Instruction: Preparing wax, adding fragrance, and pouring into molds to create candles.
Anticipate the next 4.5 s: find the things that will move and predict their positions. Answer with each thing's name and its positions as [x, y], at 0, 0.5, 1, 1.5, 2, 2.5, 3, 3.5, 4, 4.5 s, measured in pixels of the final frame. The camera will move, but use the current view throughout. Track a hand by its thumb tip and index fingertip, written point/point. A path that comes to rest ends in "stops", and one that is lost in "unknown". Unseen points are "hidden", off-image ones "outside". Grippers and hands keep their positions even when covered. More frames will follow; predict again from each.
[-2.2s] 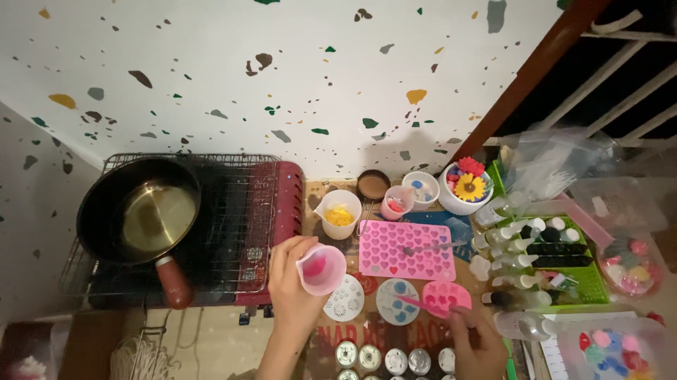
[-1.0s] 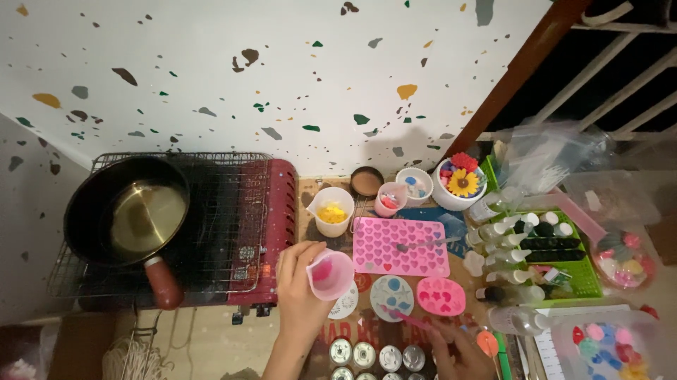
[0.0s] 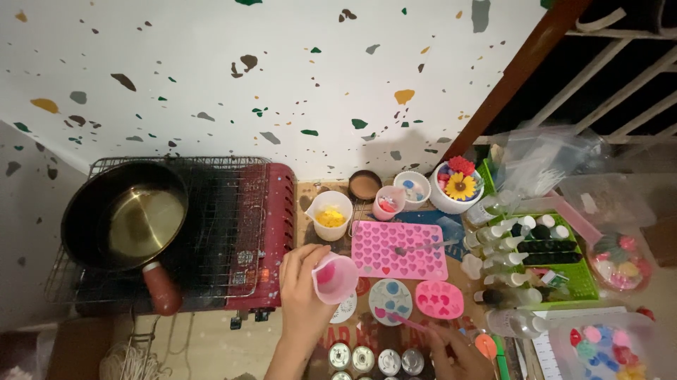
small translucent measuring cup with pink wax: [335, 279] [340, 278] [388, 300] [433, 316] [451, 307] [449, 304] [348, 264] [301, 279] [305, 286] [307, 285]
thin pink plastic dropper: [416, 326] [416, 327] [439, 336] [457, 334] [464, 320] [470, 320] [488, 301] [435, 274] [394, 276] [391, 277]
left hand: [344, 280]/[329, 249] [348, 280]/[333, 249] [379, 296]/[381, 267] [427, 304]/[432, 283] [440, 297]/[449, 277] [437, 293]/[445, 271] [361, 269]/[344, 240] [320, 279]/[297, 252] [321, 287]/[299, 257] [320, 287]/[299, 257]
right hand: [432, 340]/[430, 333] [430, 340]/[429, 333] [481, 346]/[465, 346] [473, 353]/[472, 340] [481, 347]/[485, 330] [496, 347]/[498, 326] [540, 327]/[528, 318] [444, 282]/[440, 277] [409, 286]/[411, 277] [406, 288]/[406, 280]

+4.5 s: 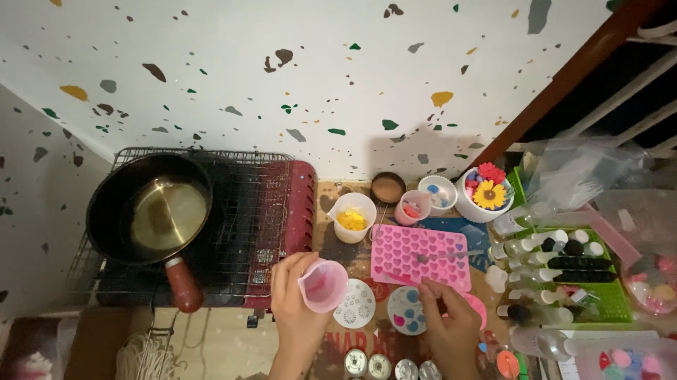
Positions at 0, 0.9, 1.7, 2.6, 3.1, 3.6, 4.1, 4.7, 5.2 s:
small translucent measuring cup with pink wax: [324, 285] [327, 286] [327, 286] [330, 286] [339, 294] [360, 309] [362, 317] [352, 305] [335, 310]
thin pink plastic dropper: [408, 281] [408, 274] [410, 275] [414, 281] [444, 315] [390, 323] [386, 324] [384, 314] [443, 264]
left hand: [337, 288]/[317, 256] [340, 288]/[321, 256] [342, 289]/[321, 256] [343, 288]/[324, 258] [349, 293]/[336, 262] [358, 296]/[357, 274] [361, 301]/[360, 278] [350, 299]/[342, 268] [342, 319]/[329, 283]
right hand: [424, 294]/[424, 285] [422, 280]/[425, 272] [422, 281]/[424, 272] [423, 291]/[423, 282] [484, 343]/[479, 340] [409, 346]/[411, 337] [404, 350]/[405, 337] [432, 331]/[430, 316] [439, 272]/[437, 264]

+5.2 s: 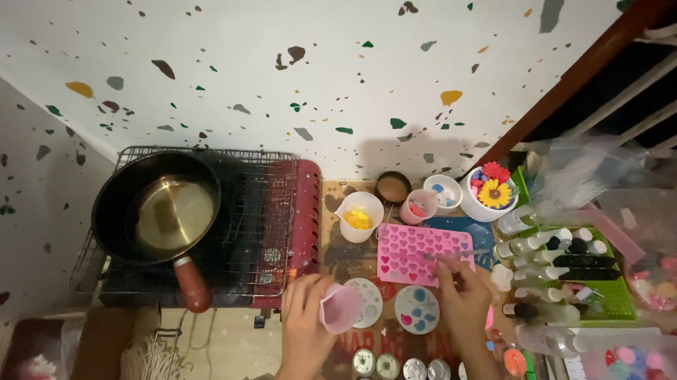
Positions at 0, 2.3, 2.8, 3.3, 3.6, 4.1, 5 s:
small translucent measuring cup with pink wax: [340, 307] outside outside hidden hidden hidden hidden
thin pink plastic dropper: [444, 262] outside outside outside hidden hidden outside
left hand: [345, 317]/[333, 281] outside outside outside unknown
right hand: [440, 270]/[439, 262] outside/[529, 378] outside outside unknown

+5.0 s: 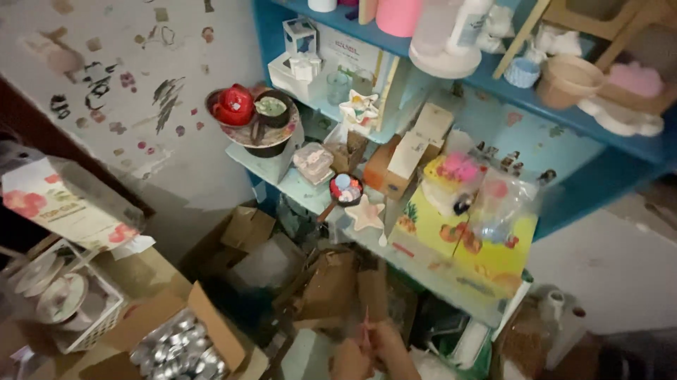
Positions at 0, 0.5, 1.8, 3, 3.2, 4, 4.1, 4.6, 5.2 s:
thin pink plastic dropper: [366, 325] [368, 341] [374, 320] [376, 334] [375, 332] [330, 275] [315, 281] outside hidden
left hand: [366, 342]/[365, 364] [372, 361]/[362, 366] [371, 341]/[377, 345] [377, 330]/[374, 351] [378, 334]/[371, 355] [347, 289]/[347, 291] [336, 297]/[333, 295] outside unknown
right hand: [368, 327]/[364, 324] [368, 332]/[364, 332] [377, 336]/[375, 335] [377, 327]/[371, 328] [375, 324]/[368, 327] [364, 301]/[359, 292] [354, 302]/[348, 292] outside outside

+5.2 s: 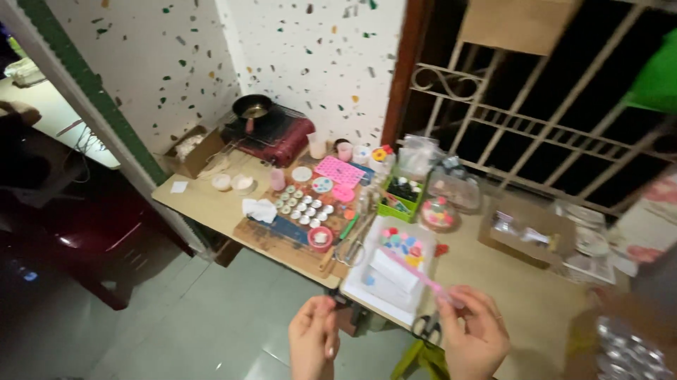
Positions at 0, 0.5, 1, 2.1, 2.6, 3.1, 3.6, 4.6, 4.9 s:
black saucepan with wooden handle: [252, 108] [252, 108] [252, 108] [252, 108] [258, 104] [257, 104] [249, 101] [293, 141] [306, 155]
left hand: [322, 300]/[333, 304] [234, 203]/[229, 186] [229, 139]/[233, 132] [222, 147]/[223, 146] [209, 181]/[209, 180] [210, 181]/[210, 178] [210, 172]/[211, 169] [226, 149]/[229, 147] [228, 149]/[232, 147]
right hand: [441, 304]/[452, 295] [387, 265]/[389, 263] [375, 274]/[386, 279] [267, 148]/[272, 152] [261, 139]/[264, 145] [261, 140]/[263, 146] [260, 138]/[260, 143] [300, 189]/[307, 194] [310, 204]/[315, 209]

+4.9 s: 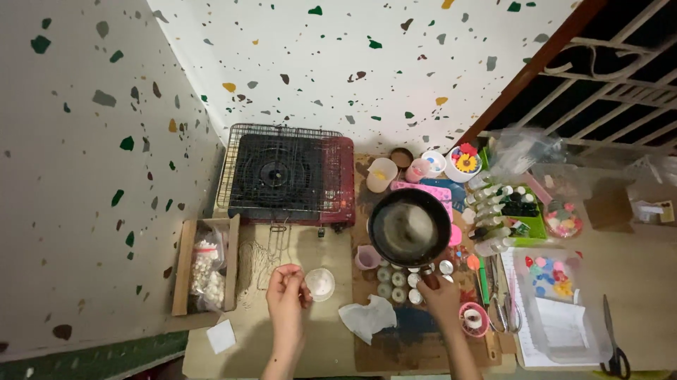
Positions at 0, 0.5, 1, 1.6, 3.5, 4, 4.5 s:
black saucepan with wooden handle: [409, 228] [406, 237] [403, 240] [403, 236] [300, 171] [288, 161] [283, 160]
left hand: [298, 276]/[300, 270] [301, 279]/[302, 271] [298, 277]/[300, 273] [299, 278]/[300, 273] [258, 299]/[259, 295] unknown
right hand: [421, 284]/[426, 287] [418, 291]/[427, 290] [417, 291]/[426, 289] [418, 289]/[426, 287] [314, 221]/[318, 225] [288, 209]/[296, 210] [296, 296]/[295, 281]

